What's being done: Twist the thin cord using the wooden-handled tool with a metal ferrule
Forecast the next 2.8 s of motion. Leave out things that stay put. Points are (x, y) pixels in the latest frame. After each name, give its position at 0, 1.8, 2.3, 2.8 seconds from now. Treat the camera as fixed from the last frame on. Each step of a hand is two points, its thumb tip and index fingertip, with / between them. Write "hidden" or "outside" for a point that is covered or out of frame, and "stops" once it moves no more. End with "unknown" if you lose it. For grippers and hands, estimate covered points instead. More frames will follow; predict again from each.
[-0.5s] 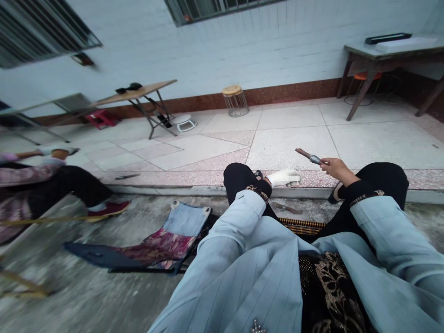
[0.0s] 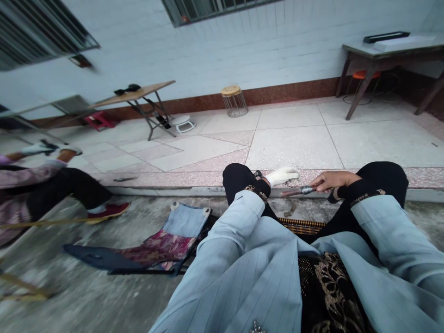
wooden-handled tool with metal ferrule: (306, 191) (310, 168) (310, 196) (316, 152)
right hand: (319, 191)/(309, 189) (319, 173)/(315, 170) (321, 196)/(315, 196) (321, 160)/(318, 156)

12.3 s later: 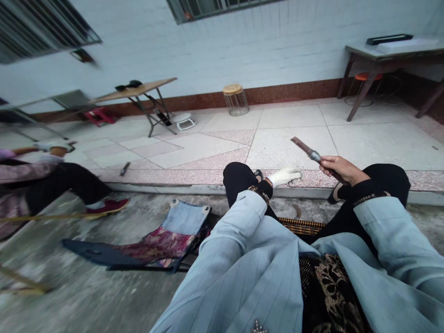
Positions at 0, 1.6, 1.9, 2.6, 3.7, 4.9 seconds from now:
wooden-handled tool with metal ferrule: (315, 156) (309, 159) (309, 191) (317, 154) (316, 157) (314, 165)
right hand: (321, 164)/(315, 162) (316, 164)/(314, 159) (316, 190)/(311, 189) (319, 160)/(319, 157) (319, 162)/(318, 158) (319, 169)/(317, 165)

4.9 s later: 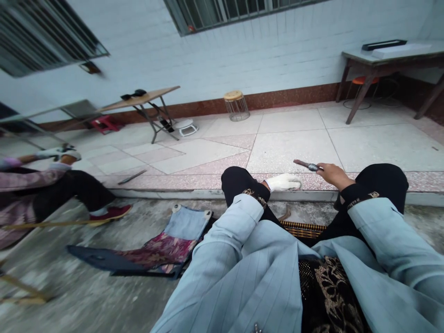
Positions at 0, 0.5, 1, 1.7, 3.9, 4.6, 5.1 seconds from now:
wooden-handled tool with metal ferrule: (313, 167) (307, 182) (313, 165) (309, 169) (307, 188) (315, 165) (308, 193)
right hand: (318, 171)/(316, 167) (315, 186)/(305, 181) (318, 169)/(315, 165) (315, 175)/(306, 169) (315, 192)/(304, 189) (320, 169)/(320, 164) (315, 195)/(308, 190)

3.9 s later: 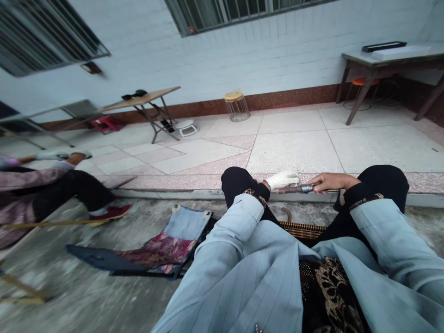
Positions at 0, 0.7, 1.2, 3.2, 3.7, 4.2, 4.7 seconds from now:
wooden-handled tool with metal ferrule: (307, 189) (315, 166) (308, 193) (315, 156) (309, 193) (311, 163) (309, 193)
right hand: (315, 192)/(304, 189) (319, 170)/(320, 165) (315, 196)/(308, 190) (316, 162)/(317, 158) (316, 193)/(309, 191) (316, 168)/(313, 163) (317, 195)/(309, 193)

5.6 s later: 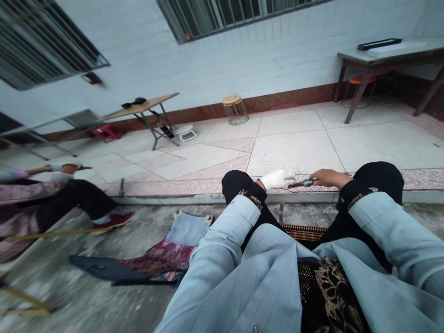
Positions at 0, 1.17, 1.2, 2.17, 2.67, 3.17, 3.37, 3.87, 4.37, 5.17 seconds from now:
wooden-handled tool with metal ferrule: (308, 182) (301, 179) (301, 182) (305, 175) (304, 154) (306, 172) (304, 189) (309, 153) (307, 188) (308, 168)
right hand: (315, 185)/(310, 183) (308, 179)/(304, 177) (309, 182)/(303, 180) (312, 177)/(307, 175) (309, 161)/(302, 159) (312, 174)/(307, 172) (313, 189)/(305, 189) (311, 159)/(310, 156) (314, 188)/(308, 188) (314, 170)/(311, 167)

